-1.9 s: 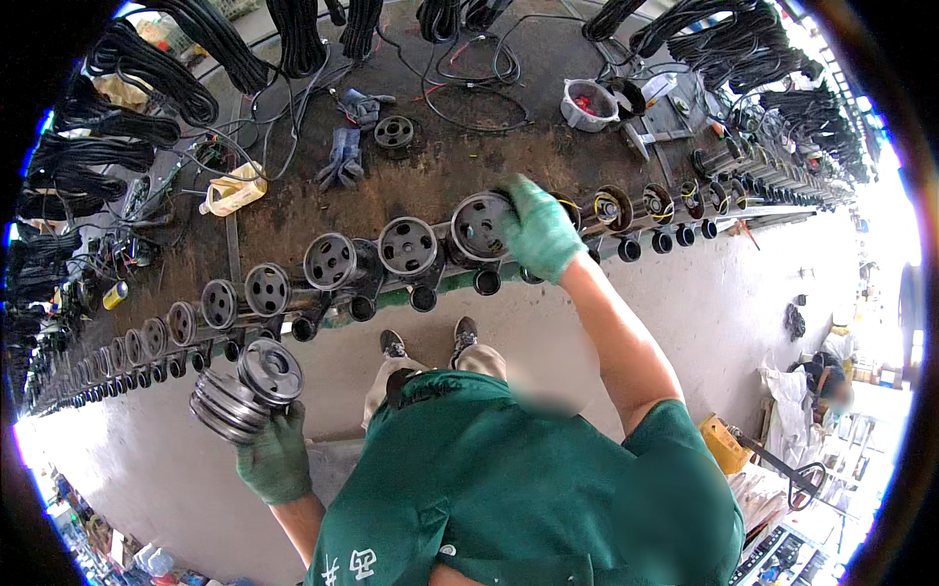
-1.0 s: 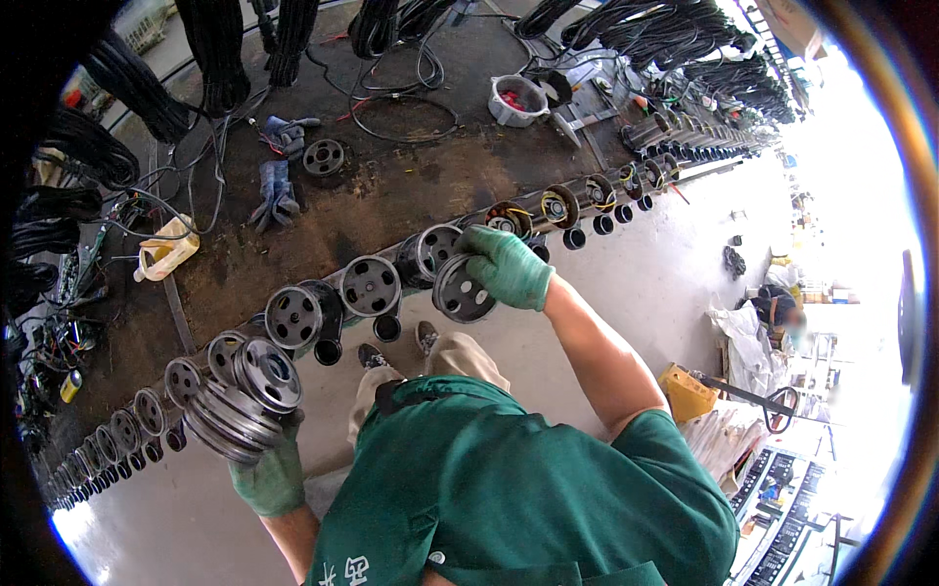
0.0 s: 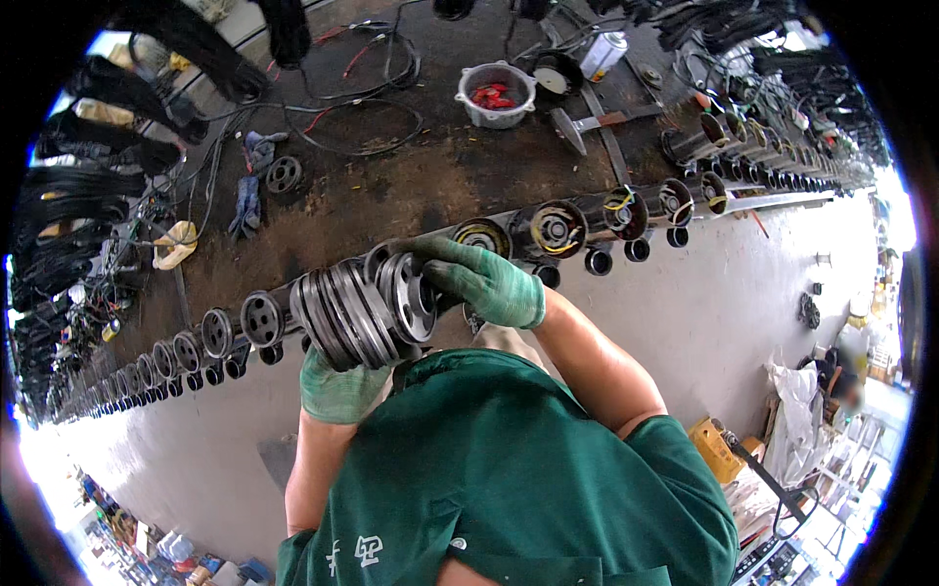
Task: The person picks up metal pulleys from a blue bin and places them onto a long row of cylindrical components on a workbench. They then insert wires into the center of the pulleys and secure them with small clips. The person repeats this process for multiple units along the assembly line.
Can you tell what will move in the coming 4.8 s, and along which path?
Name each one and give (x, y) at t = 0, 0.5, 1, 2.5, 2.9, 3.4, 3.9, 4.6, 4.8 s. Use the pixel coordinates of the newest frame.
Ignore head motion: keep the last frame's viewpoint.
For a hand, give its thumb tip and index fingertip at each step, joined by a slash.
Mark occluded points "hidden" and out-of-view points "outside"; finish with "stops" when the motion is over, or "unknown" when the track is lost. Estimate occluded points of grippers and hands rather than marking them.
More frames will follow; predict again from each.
grey metal pulley with holes: (398, 259) (376, 261) (354, 263) stops
stack of grey metal pulleys: (352, 312) (413, 276) (472, 261) (469, 247) (435, 236) stops
grey metal pulley with holes: (409, 297) (561, 217) (546, 225) (526, 218) stops
left hand: (397, 346)/(396, 311) (403, 296)/(406, 266) (475, 269)/(473, 245) (456, 230)/(460, 207) (369, 375)/(353, 345) (408, 566)/(399, 566) (444, 558)/(441, 556) (451, 556)/(454, 553) (455, 552)/(451, 551)
right hand: (430, 272)/(403, 249) (572, 245)/(578, 213) (551, 253)/(551, 226) (634, 227)/(646, 206) (512, 216)/(519, 164) (317, 494)/(308, 491) (398, 442)/(397, 443) (403, 440)/(403, 437) (387, 465)/(380, 459)

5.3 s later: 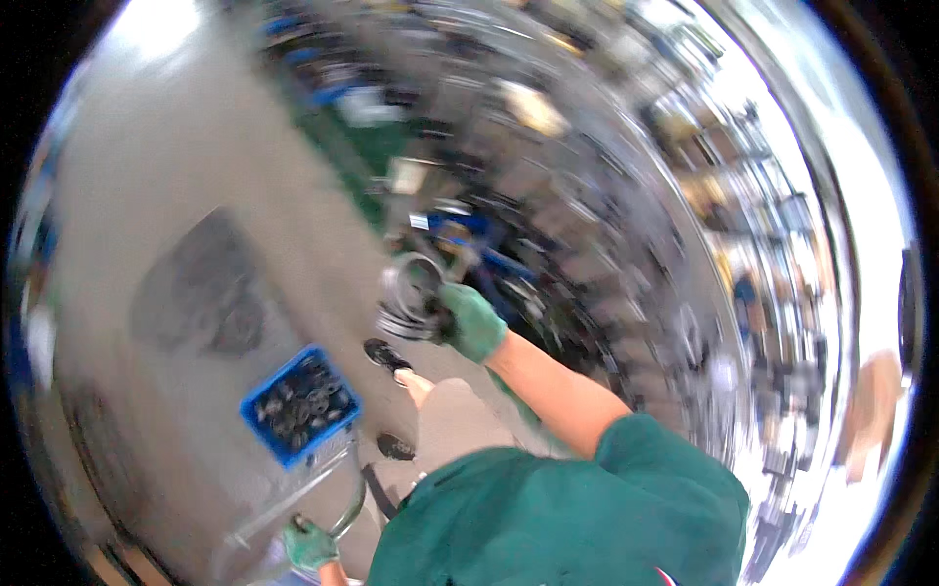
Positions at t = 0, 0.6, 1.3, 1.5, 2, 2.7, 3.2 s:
grey metal pulley with holes: (412, 296) (720, 441) (695, 440) (697, 435) (698, 423) (671, 420) hidden
left hand: (299, 519)/(297, 519) (373, 413)/(365, 407) (415, 407)/(407, 401) (411, 414)/(403, 407) (408, 425)/(399, 414) (392, 488)/(378, 474) (325, 386)/(309, 367)
right hand: (434, 304)/(424, 301) (723, 453)/(723, 446) (707, 445)/(700, 450) (708, 442)/(701, 443) (711, 432)/(713, 428) (698, 417)/(699, 413) (614, 226)/(597, 198)

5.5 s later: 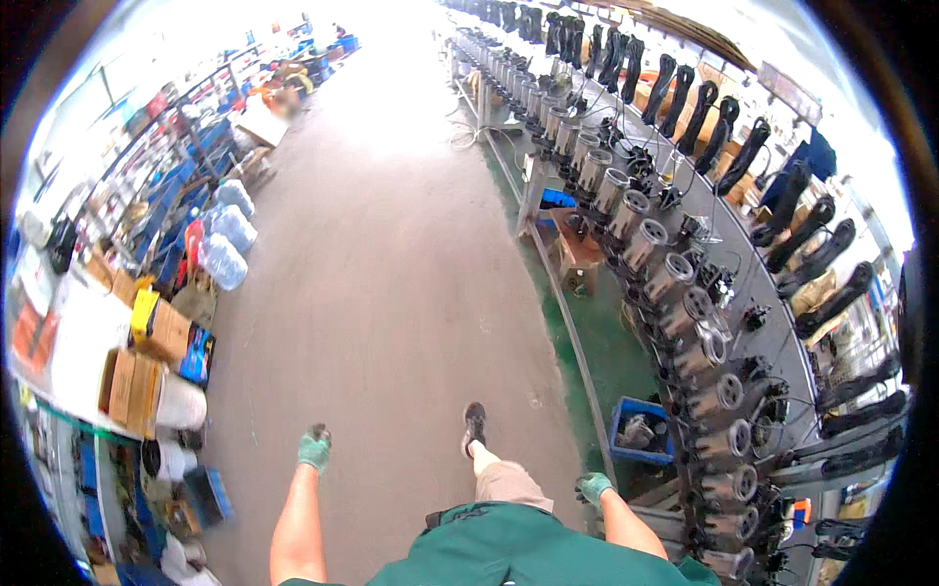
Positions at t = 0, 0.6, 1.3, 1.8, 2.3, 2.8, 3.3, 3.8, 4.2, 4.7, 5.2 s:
left hand: (328, 439)/(327, 432) (351, 374)/(352, 381) (333, 177)/(335, 178) (357, 153)/(358, 155) (362, 91)/(364, 91) (375, 99)/(375, 101) (404, 53)/(405, 53) (442, 33)/(448, 30) (460, 34)/(469, 33) (459, 24)/(467, 27) (456, 25)/(460, 31)
right hand: (577, 487)/(572, 487) (508, 287)/(506, 292) (477, 211)/(478, 217) (459, 137)/(459, 142) (445, 120)/(447, 123) (447, 80)/(449, 83) (446, 82)/(448, 85) (452, 53)/(453, 55) (451, 41)/(453, 42) (460, 29)/(462, 29) (461, 33)/(462, 35)

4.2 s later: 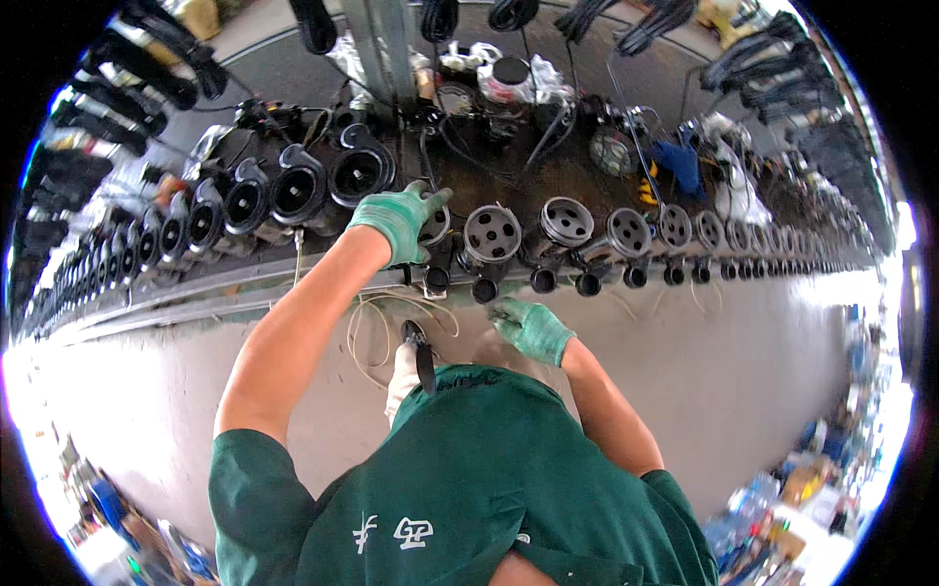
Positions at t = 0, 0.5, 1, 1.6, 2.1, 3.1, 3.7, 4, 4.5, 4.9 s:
grey metal pulley with holes: (430, 224) (314, 230) (310, 278) (316, 262) (330, 245) (367, 234) (372, 239) (374, 236) (394, 244) (392, 256)
left hand: (420, 257)/(443, 193) (315, 246)/(313, 196) (281, 277)/(324, 257) (279, 246)/(327, 239) (305, 222)/(347, 231) (383, 256)/(370, 209) (389, 268)/(378, 210) (399, 265)/(377, 208) (415, 268)/(411, 217) (412, 241)/(418, 219)
right hand: (497, 325)/(491, 311) (447, 253)/(445, 231) (427, 249)/(418, 244) (377, 238)/(367, 233) (385, 248)/(379, 237) (398, 249)/(380, 229) (397, 248)/(388, 237) (408, 232)/(406, 220) (423, 244)/(426, 233) (421, 236)/(418, 225)

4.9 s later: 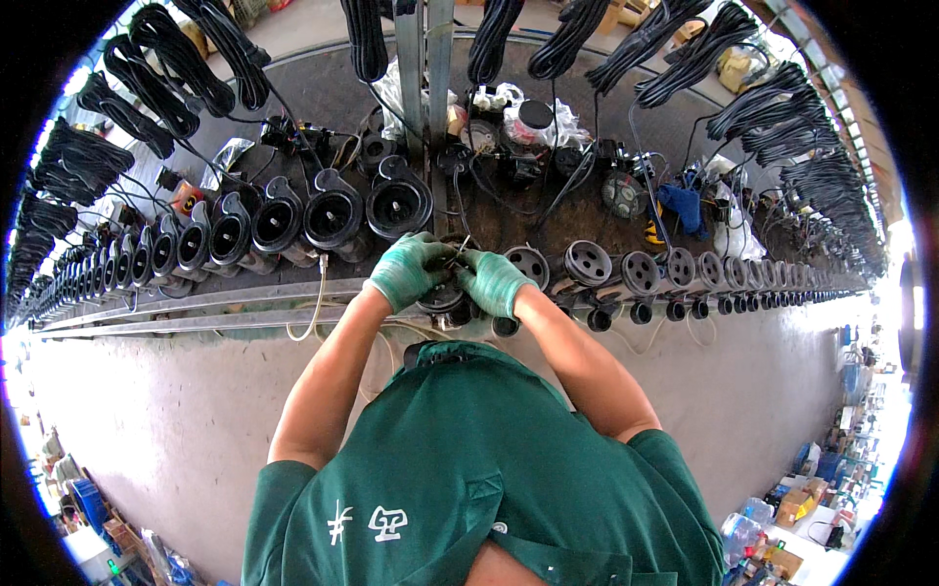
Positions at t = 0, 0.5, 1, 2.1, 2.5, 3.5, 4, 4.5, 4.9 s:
grey metal pulley with holes: (442, 289) (453, 259) (453, 259) (453, 259) (453, 259) (453, 259) (453, 259) (453, 259) hidden
grey metal pulley with holes: (525, 268) (525, 268) (525, 268) (525, 268) (527, 274) (479, 256) (501, 247) (533, 262) (536, 278)
left hand: (447, 274)/(454, 253) (435, 260)/(433, 245) (439, 269)/(437, 254) (431, 261)/(430, 242) (518, 295)/(545, 245) (460, 239)/(472, 229) (485, 223)/(498, 218) (526, 273)/(525, 229) (505, 304)/(556, 255)
right hand: (456, 269)/(451, 258) (463, 240)/(450, 230) (452, 299)/(437, 241) (470, 263)/(467, 216) (565, 290)/(565, 282) (521, 272)/(543, 264) (522, 284)/(518, 279) (513, 283)/(511, 272) (529, 298)/(533, 280)

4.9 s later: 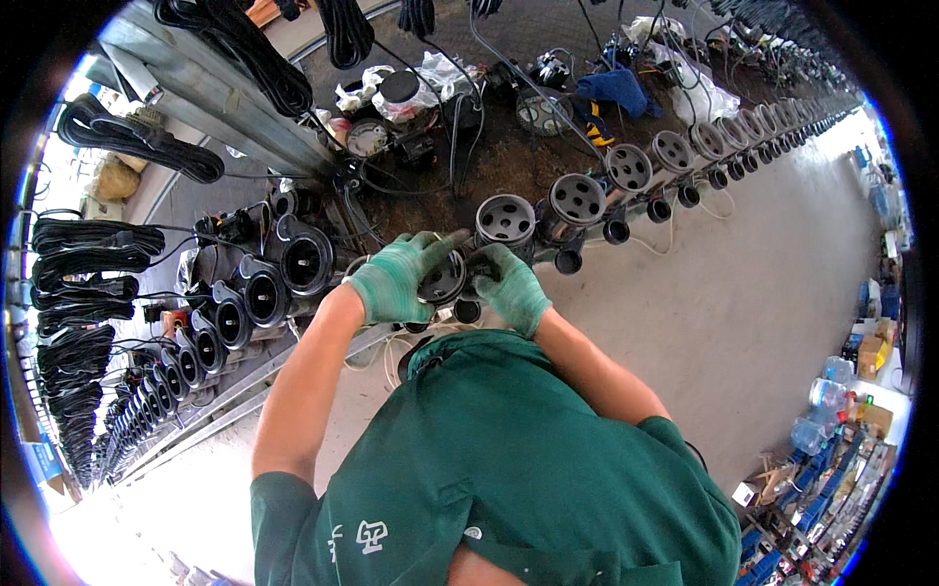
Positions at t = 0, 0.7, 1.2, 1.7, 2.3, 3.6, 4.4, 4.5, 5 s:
grey metal pulley with holes: (505, 220) (505, 220) (505, 220) (507, 220) (484, 184) (476, 209) (491, 220) (489, 221) (501, 231)
left hand: (432, 308)/(464, 232) (420, 292)/(466, 260) (487, 248)/(480, 177) (489, 240)/(499, 197) (488, 206)/(481, 170) (480, 187)/(482, 183) (495, 258)/(504, 183) (487, 259)/(503, 184) (478, 242)/(528, 218)
right hand: (471, 279)/(467, 259) (515, 276)/(513, 258) (534, 266)/(533, 247) (515, 263)/(518, 245) (506, 257)/(512, 237) (487, 243)/(492, 237) (490, 245)/(481, 235) (495, 244)/(486, 234) (536, 250)/(537, 226)

